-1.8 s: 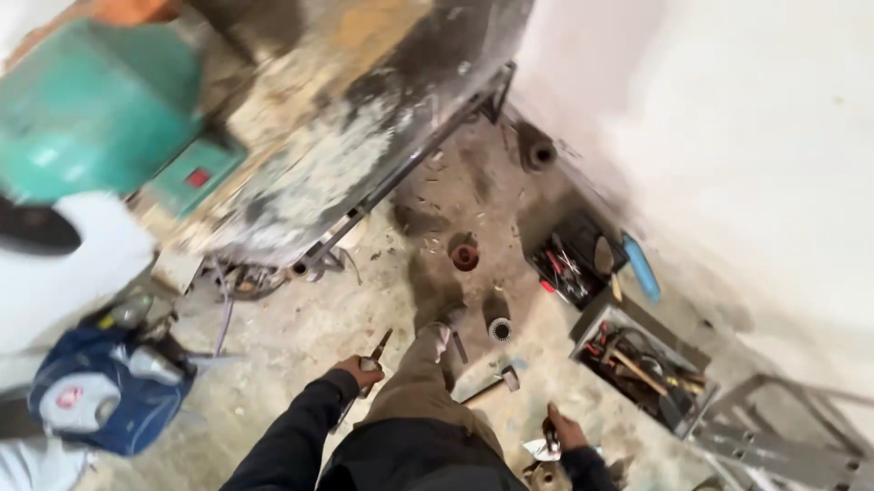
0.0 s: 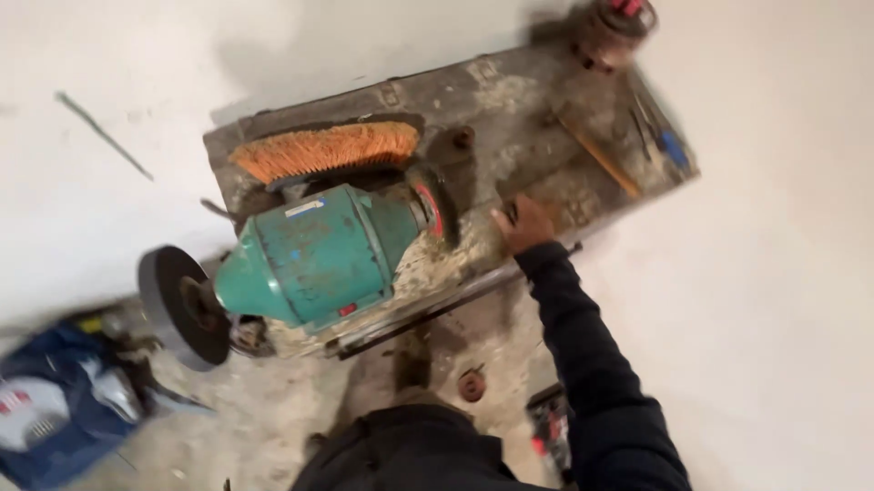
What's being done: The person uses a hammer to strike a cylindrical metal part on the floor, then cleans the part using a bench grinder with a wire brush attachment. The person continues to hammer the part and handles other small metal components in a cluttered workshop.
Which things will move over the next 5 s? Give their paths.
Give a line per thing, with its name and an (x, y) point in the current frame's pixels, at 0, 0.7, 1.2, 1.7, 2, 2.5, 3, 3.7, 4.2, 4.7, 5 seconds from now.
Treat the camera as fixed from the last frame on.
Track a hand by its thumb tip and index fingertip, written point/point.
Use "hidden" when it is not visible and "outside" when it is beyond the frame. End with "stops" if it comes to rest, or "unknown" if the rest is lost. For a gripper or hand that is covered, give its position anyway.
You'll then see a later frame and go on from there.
metal rotor with shaft: hidden hidden outside outside outside outside (251, 377) (254, 347) stops
small round metal part: (509, 213) (460, 125) (470, 338) (254, 455) outside outside hidden hidden hidden hidden hidden
beige bent sheet-metal cover: (192, 299) (192, 299) (192, 299) (192, 299) (192, 299) (192, 299) (192, 299) (192, 299) (232, 295) (149, 306) (125, 327)
right hand: (495, 211)/(509, 200) (458, 135)/(474, 103) (473, 334)/(475, 331) (241, 468)/(253, 454) (112, 468)/(76, 441) outside (267, 400)/(281, 407) (293, 372)/(301, 362) (272, 404)/(278, 399) (239, 360)/(238, 356) (221, 307)/(221, 302)

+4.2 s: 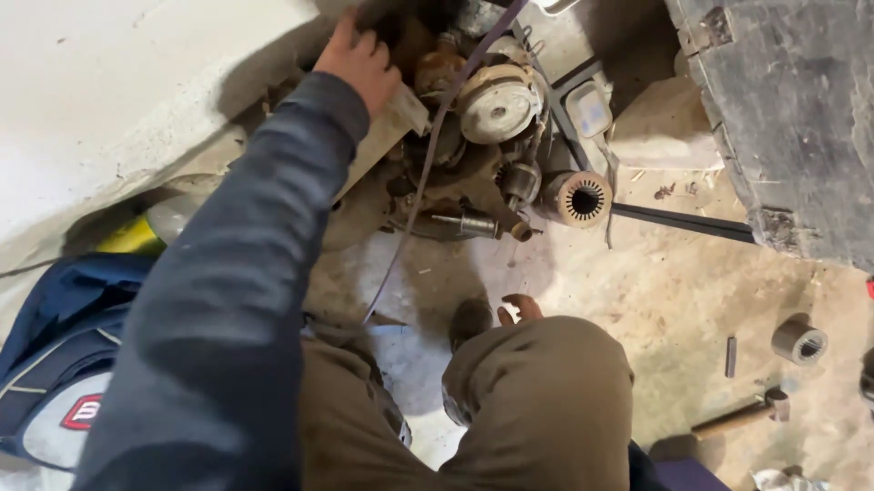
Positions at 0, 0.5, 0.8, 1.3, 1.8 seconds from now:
beige bent sheet-metal cover: (382, 125) (253, 192) (214, 244) (244, 233) (240, 226)
left hand: (378, 91)/(400, 60) (260, 144)/(227, 90) (147, 219)/(141, 201) (150, 236)/(148, 230) (160, 229)/(145, 208)
right hand: (501, 308)/(506, 297) (491, 272)/(489, 265) (428, 162)/(428, 150) (381, 112)/(391, 70) (382, 98)/(405, 74)

